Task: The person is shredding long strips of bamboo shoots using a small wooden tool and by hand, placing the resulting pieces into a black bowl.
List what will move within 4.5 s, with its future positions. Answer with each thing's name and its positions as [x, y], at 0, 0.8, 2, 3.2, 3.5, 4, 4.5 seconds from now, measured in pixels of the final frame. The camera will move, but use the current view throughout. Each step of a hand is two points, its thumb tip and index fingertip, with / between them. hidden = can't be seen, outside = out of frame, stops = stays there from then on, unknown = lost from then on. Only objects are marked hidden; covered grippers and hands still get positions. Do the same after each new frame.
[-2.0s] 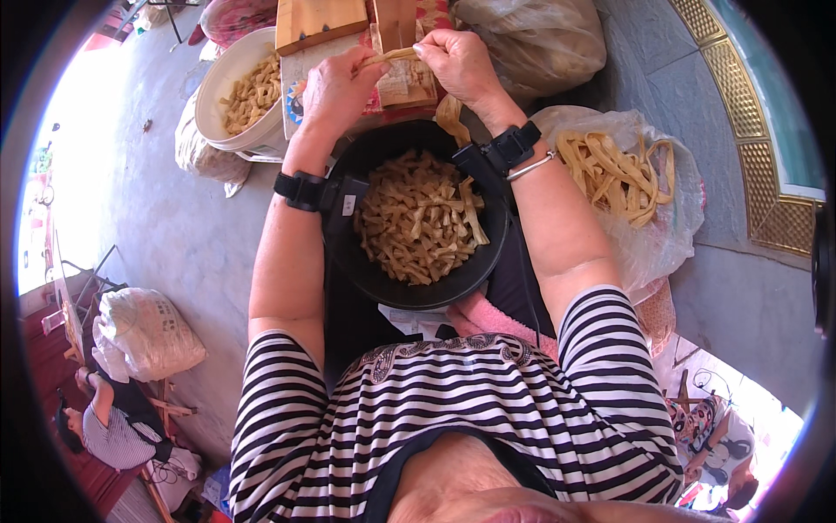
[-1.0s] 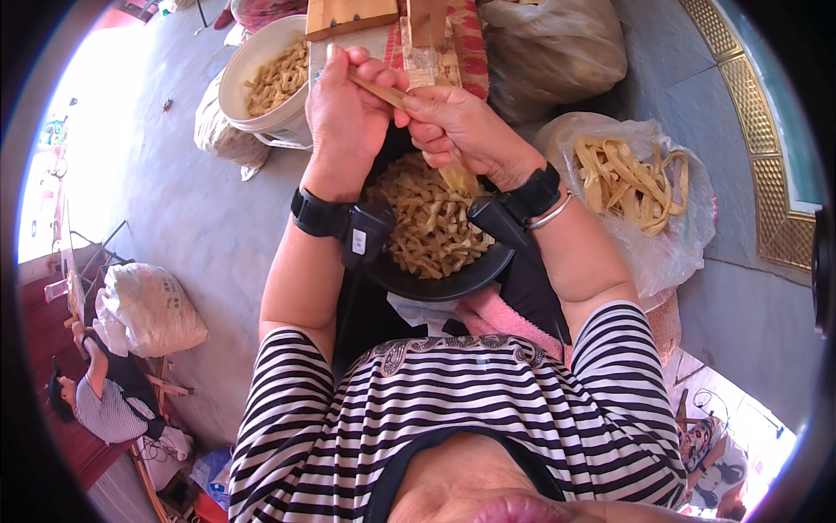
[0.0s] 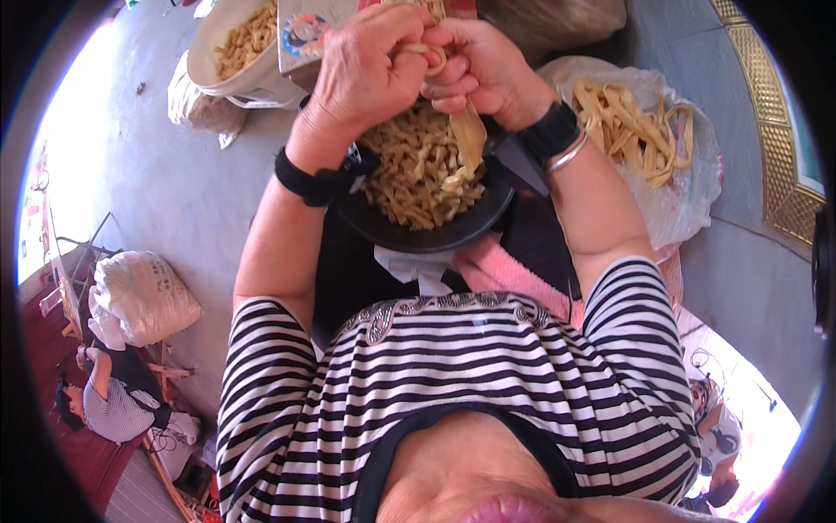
long pale yellow strip: [466, 128] [459, 103] [474, 66] [438, 109] [431, 105] [474, 118] [472, 100]
left hand: [407, 40]/[411, 33] [419, 40]/[404, 34] [392, 3]/outside [269, 2]/[301, 7] outside [401, 46]/[408, 39] [397, 35]/[400, 37]
right hand: [426, 39]/[436, 64] [443, 24]/[438, 23] outside [378, 42]/[377, 70] [392, 32]/[370, 37] [426, 37]/[436, 62] [436, 30]/[432, 38]

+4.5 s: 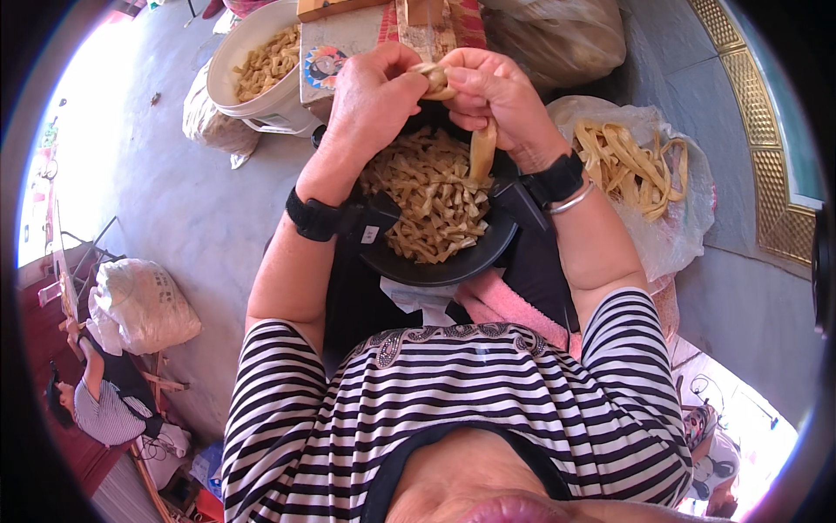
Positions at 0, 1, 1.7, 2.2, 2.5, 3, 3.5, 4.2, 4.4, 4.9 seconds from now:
long pale yellow strip: [482, 141] [497, 136] [462, 45] [461, 156] [404, 74] [436, 83] [423, 85] [439, 63] [437, 73] [436, 46]
left hand: [415, 75]/[418, 76] [443, 94]/[425, 97] [407, 60]/[390, 67] [344, 29]/[380, 41] [359, 41]/[376, 33] [418, 82]/[424, 79] [404, 74]/[405, 75] [387, 51]/[380, 77] [395, 68]/[390, 87] [418, 53]/[409, 51]
right hand: [453, 73]/[449, 81] [448, 83]/[449, 95] [451, 38]/[465, 46] [415, 76]/[415, 105] [418, 72]/[400, 88] [444, 66]/[444, 94] [434, 78]/[428, 76] [473, 59]/[466, 77] [468, 71]/[467, 84] [450, 44]/[453, 52]

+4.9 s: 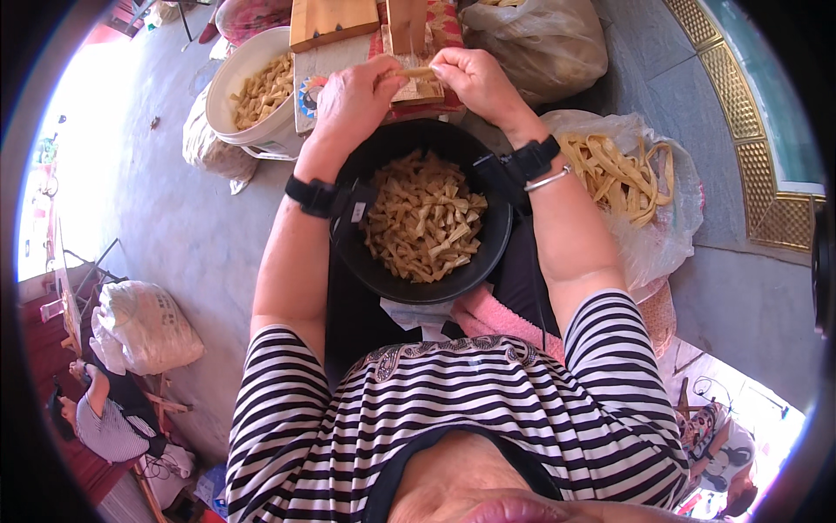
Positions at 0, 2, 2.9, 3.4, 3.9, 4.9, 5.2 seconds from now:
long pale yellow strip: hidden hidden [683, 155] [635, 125] [562, 93] [447, 151] [398, 120]
left hand: [401, 81]/[393, 79] [269, 138]/[272, 133] [314, 132]/[326, 132] [753, 274]/[749, 243] [379, 116]/[367, 114] [437, 80]/[470, 75] [349, 64]/[376, 77]
right hand: [431, 70]/[435, 77] [532, 65]/[528, 65] [779, 120]/[780, 124] unknown

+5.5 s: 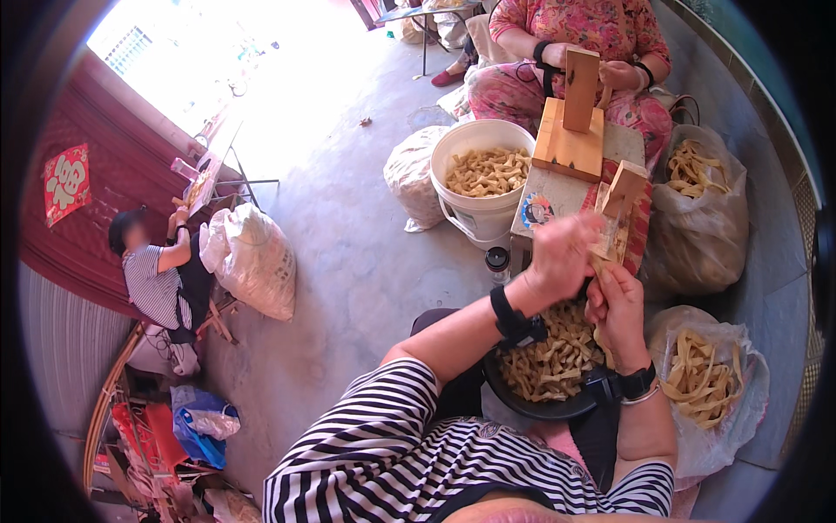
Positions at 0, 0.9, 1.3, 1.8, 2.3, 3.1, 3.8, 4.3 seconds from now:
long pale yellow strip: [598, 265] [617, 325] [610, 329] [623, 319] [625, 325] [632, 302] [600, 323] [610, 331]
left hand: [590, 231]/[596, 227] [591, 265]/[590, 268] [591, 259]/[595, 253] [588, 237]/[577, 250] [590, 284]/[584, 287] [595, 262]/[580, 253] [600, 240]/[607, 225] [595, 262]/[602, 261]
right hand: [600, 274]/[589, 278] [604, 279]/[602, 281] [620, 278]/[617, 267] [630, 271]/[618, 278] [613, 281]/[611, 287] [623, 242]/[618, 251] [603, 262]/[590, 252] [611, 263]/[608, 280]

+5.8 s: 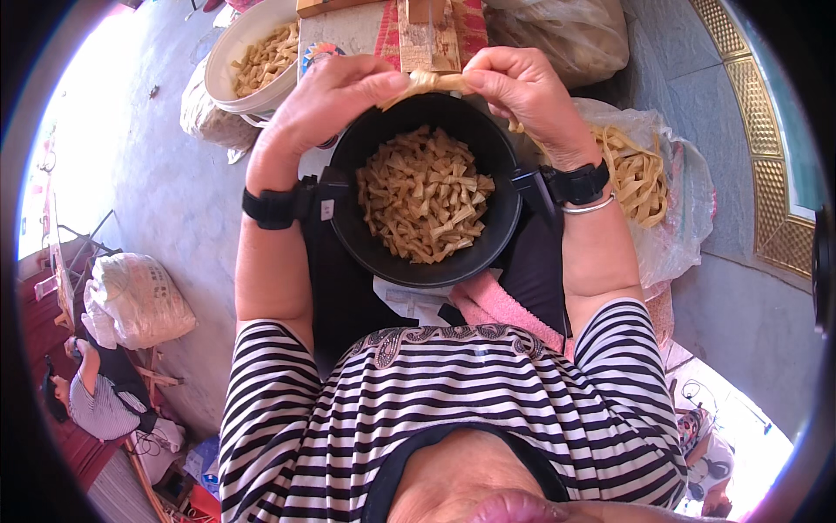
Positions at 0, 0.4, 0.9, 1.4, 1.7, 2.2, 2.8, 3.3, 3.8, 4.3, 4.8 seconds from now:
long pale yellow strip: [512, 126] [520, 119] [461, 48] [397, 75] [436, 167] [462, 170] [475, 171] [474, 160] [485, 148] [478, 132] [458, 154]
left hand: [401, 79]/[396, 82] [419, 70]/[408, 68] [412, 55]/[392, 61] [340, 21]/[375, 40] [318, 23]/[335, 29] [411, 83]/[412, 70] [396, 67]/[390, 65] [422, 80]/[406, 103] [391, 63]/[397, 80] [407, 40]/[400, 37] [436, 67]/[434, 88]
right hand: [468, 80]/[469, 93] [462, 56]/[464, 65] [459, 37]/[471, 46] [407, 69]/[401, 99] [424, 63]/[393, 77] [436, 63]/[443, 88] [441, 83]/[430, 84] [431, 84]/[422, 88] [459, 80]/[459, 92] [450, 34]/[451, 40] [435, 48]/[431, 69]

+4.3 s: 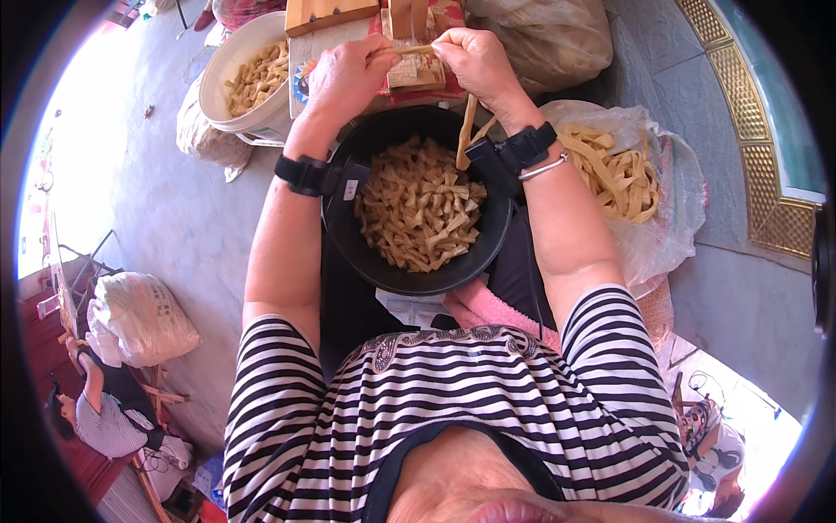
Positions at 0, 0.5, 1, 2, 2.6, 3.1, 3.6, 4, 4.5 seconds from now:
long pale yellow strip: [465, 141] [446, 165] [443, 175] [463, 167] [458, 155] [496, 133] [488, 151] [487, 147] [485, 106]
left hand: [392, 55]/[385, 52] [420, 81]/[420, 101] [336, 48]/[364, 54] [404, 94]/[407, 89] [401, 85]/[390, 83] [373, 88]/[349, 108] [369, 93]/[361, 119] [410, 113]/[393, 125] [394, 40]/[386, 36]
right hand: [433, 47]/[435, 53] [418, 63]/[415, 83] [391, 87]/[383, 118] [423, 82]/[425, 111] [430, 78]/[419, 78] [448, 86]/[443, 98] [463, 92]/[463, 105] [446, 94]/[452, 102] [430, 32]/[442, 37]

